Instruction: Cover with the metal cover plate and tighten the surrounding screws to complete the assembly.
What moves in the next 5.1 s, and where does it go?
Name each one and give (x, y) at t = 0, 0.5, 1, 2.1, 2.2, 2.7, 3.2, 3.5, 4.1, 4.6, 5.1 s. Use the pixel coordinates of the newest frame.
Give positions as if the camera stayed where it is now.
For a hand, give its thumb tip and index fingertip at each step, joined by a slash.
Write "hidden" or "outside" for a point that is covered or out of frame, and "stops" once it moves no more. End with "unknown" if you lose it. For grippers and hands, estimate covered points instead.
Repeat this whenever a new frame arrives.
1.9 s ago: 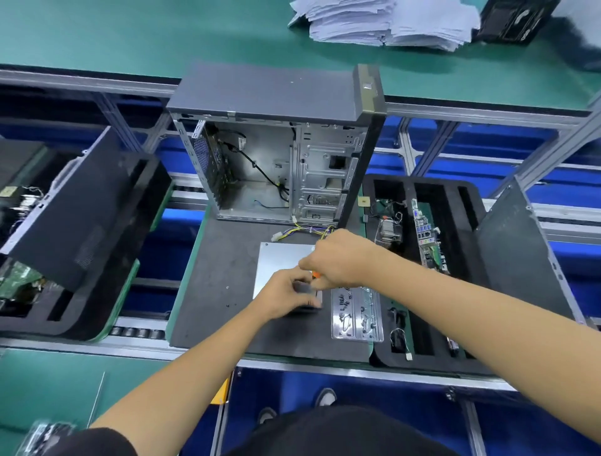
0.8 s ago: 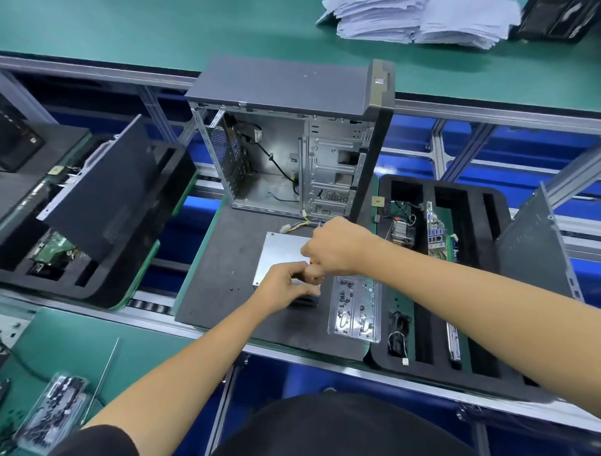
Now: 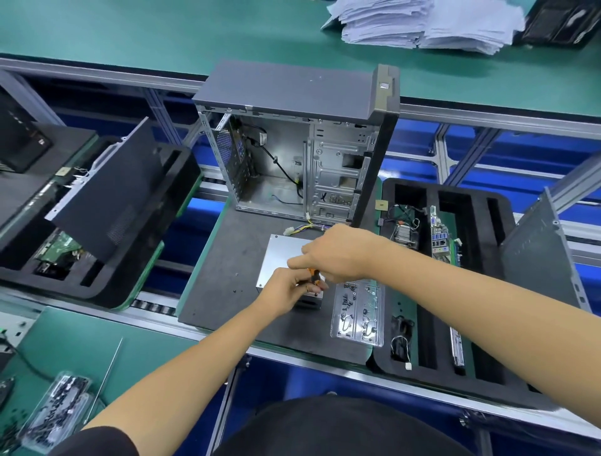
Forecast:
orange-handled screwdriver: (314, 273) (318, 275) (316, 271) (320, 267) (322, 264) (333, 254) (354, 242) (367, 246) (364, 249) (345, 264) (335, 274)
silver metal power supply unit: (289, 266) (289, 266) (289, 266) (290, 267) (291, 267) (292, 268) (287, 268) (293, 266) (298, 260) (306, 258) (305, 257)
left hand: (309, 288)/(315, 292) (310, 280)/(317, 279) (319, 282)/(319, 275) (332, 313)/(309, 271) (330, 308)/(308, 269) (323, 312)/(308, 275) (313, 310)/(301, 276) (320, 320)/(330, 256) (300, 292)/(316, 255) (304, 290)/(313, 245) (308, 287)/(309, 245)
right hand: (318, 265)/(309, 260) (313, 265)/(303, 262) (316, 264)/(307, 258) (320, 268)/(320, 261) (321, 266)/(321, 258) (332, 257)/(332, 246) (363, 228)/(365, 231) (366, 240)/(373, 242) (352, 239)/(356, 247) (333, 264)/(334, 256) (326, 275)/(322, 268)

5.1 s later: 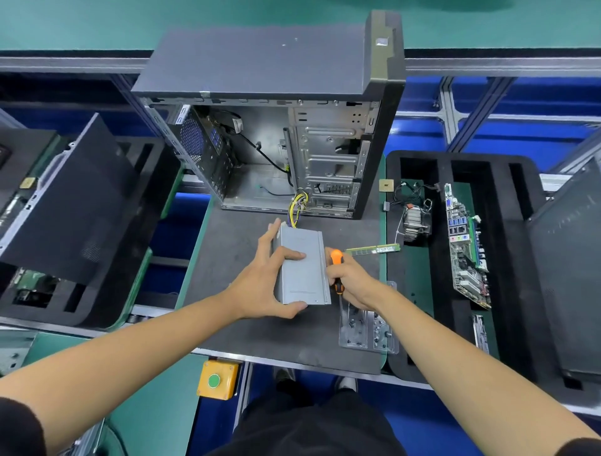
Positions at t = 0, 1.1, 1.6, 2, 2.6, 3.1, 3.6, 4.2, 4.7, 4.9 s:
orange-handled screwdriver: (338, 281) (326, 287) (315, 287) (310, 288) (326, 285) (330, 273) (337, 256) (276, 254) (286, 259) (286, 257)
silver metal power supply unit: (301, 267) (297, 266) (286, 266) (283, 267) (293, 269) (283, 274) stops
left hand: (308, 304)/(305, 255) (312, 308)/(299, 244) (303, 293)/(280, 237) (301, 291)/(271, 232) (283, 313)/(282, 226) (274, 315)/(312, 249) (251, 305)/(250, 269) (146, 449)/(147, 421) (143, 440)/(150, 435) (143, 433)/(145, 429)
right hand: (328, 284)/(323, 275) (312, 288)/(297, 258) (302, 289)/(283, 256) (293, 291)/(274, 257) (311, 284)/(301, 263) (315, 267)/(315, 255) (329, 259)/(329, 247) (268, 248)/(260, 242) (280, 252)/(273, 246) (279, 247)/(275, 244)

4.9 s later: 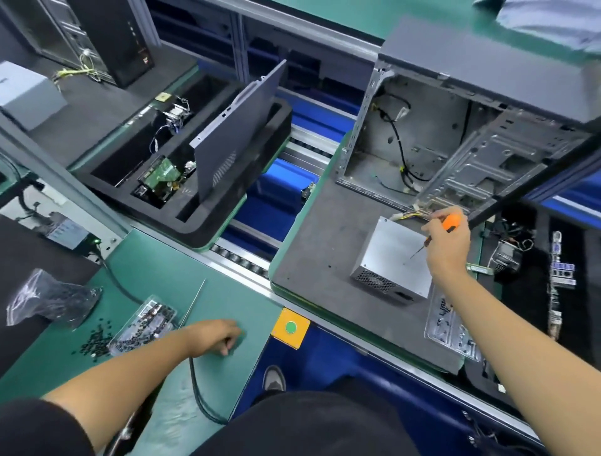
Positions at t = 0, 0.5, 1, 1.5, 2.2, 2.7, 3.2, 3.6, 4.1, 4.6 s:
orange-handled screwdriver: (436, 235) (485, 218) (482, 220) (476, 230) (466, 259) (464, 264) (464, 263) (457, 261) (460, 269) (452, 274)
left hand: (222, 347)/(225, 345) (390, 252)/(388, 251) (425, 252)/(422, 247) (430, 263)/(431, 257) (434, 293)/(425, 282) (431, 297)/(423, 288) (428, 300)/(423, 288) (428, 295)/(421, 288) (426, 289)/(432, 289) (421, 288)/(428, 289)
right hand: (429, 225)/(432, 220) (483, 209)/(489, 217) (489, 208)/(497, 217) (470, 218)/(489, 222) (463, 256)/(466, 256) (460, 266)/(463, 265) (458, 267)/(460, 262) (461, 273)/(463, 256) (465, 260)/(453, 252) (464, 267)/(461, 261)

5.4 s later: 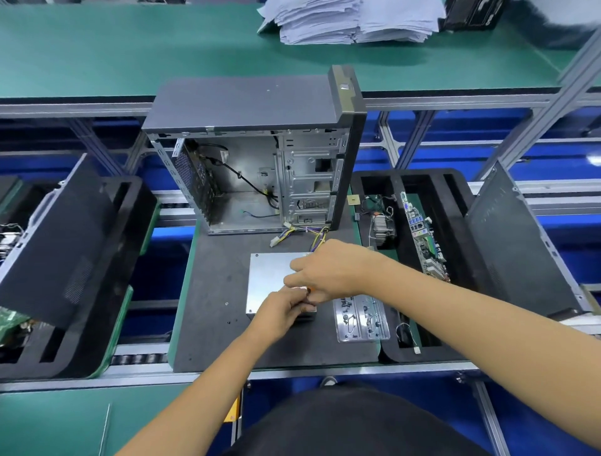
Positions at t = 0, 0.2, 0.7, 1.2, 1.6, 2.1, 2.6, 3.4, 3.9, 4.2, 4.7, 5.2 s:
orange-handled screwdriver: (308, 291) (310, 289) (309, 287) (307, 285) (303, 289) (294, 270) (272, 278) (253, 278) (250, 280) (252, 280) (248, 284) (242, 286)
left hand: (303, 310)/(309, 308) (311, 303)/(304, 304) (310, 305)/(314, 304) (314, 305)/(307, 302) (298, 306)/(306, 305) (224, 330)/(221, 321) (231, 320)/(231, 320) (244, 307)/(245, 304) (247, 308)/(247, 305) (248, 306)/(248, 304) (248, 309)/(249, 307) (251, 311)/(249, 308)
right hand: (307, 288)/(304, 278) (305, 291)/(303, 273) (308, 295)/(303, 281) (306, 287)/(305, 276) (304, 290)/(301, 283) (293, 271)/(297, 263) (274, 275)/(279, 267) (257, 275)/(264, 267) (254, 276)/(262, 272) (256, 277)/(263, 273) (255, 281)/(257, 276) (245, 285)/(248, 280)

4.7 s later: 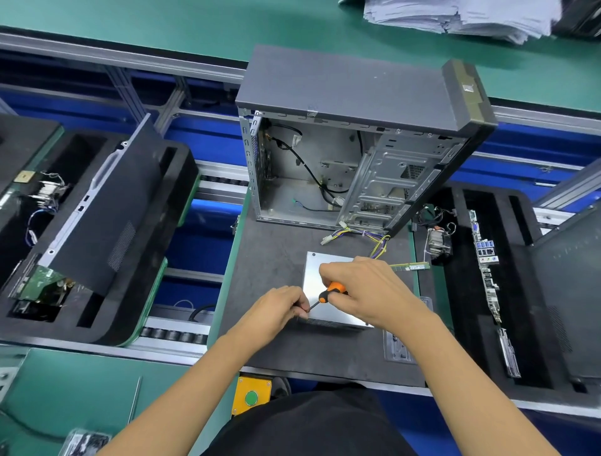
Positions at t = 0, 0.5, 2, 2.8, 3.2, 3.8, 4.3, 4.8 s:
orange-handled screwdriver: (327, 295) (320, 296) (313, 300) (312, 291) (308, 293) (311, 295) (308, 292) (306, 288)
left hand: (302, 311)/(304, 310) (306, 314)/(305, 312) (310, 313)/(310, 310) (319, 310)/(313, 292) (324, 317)/(317, 298) (310, 312)/(310, 297) (313, 312)/(312, 294) (311, 311)/(310, 299)
right hand: (333, 292)/(339, 288) (322, 295)/(327, 290) (315, 295)/(303, 288) (304, 295)/(309, 278) (303, 291)/(303, 279) (314, 288)/(305, 286) (301, 291)/(305, 277) (299, 289)/(304, 272)

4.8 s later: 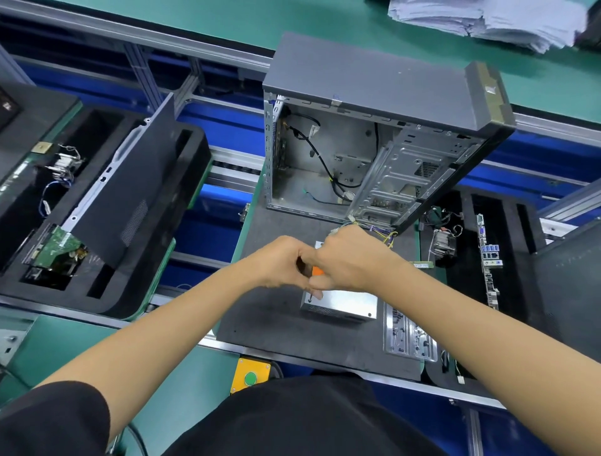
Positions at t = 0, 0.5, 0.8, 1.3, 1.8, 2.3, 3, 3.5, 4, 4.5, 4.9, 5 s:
orange-handled screwdriver: (316, 274) (322, 288) (318, 283) (321, 286) (317, 286) (361, 243) (420, 228) (419, 229) (418, 227) (417, 226) stops
small silver screw: hidden (277, 284) (280, 285) (294, 277) (309, 270) (326, 261) (376, 253) stops
left hand: (319, 296)/(319, 284) (274, 295)/(276, 279) (279, 287)/(277, 283) (270, 279)/(273, 280) (276, 279)/(277, 279) (320, 261)/(320, 260) (367, 254)/(371, 251) (371, 255)/(374, 251) stops
right hand: (309, 274)/(314, 258) (324, 283)/(313, 265) (326, 276)/(323, 272) (323, 278)/(327, 271) (320, 278)/(319, 272) (365, 236)/(372, 229) (424, 219)/(432, 213) (423, 219)/(430, 214) (422, 216)/(430, 211) (420, 216)/(428, 210) (418, 217)/(426, 211) (416, 219)/(423, 212)

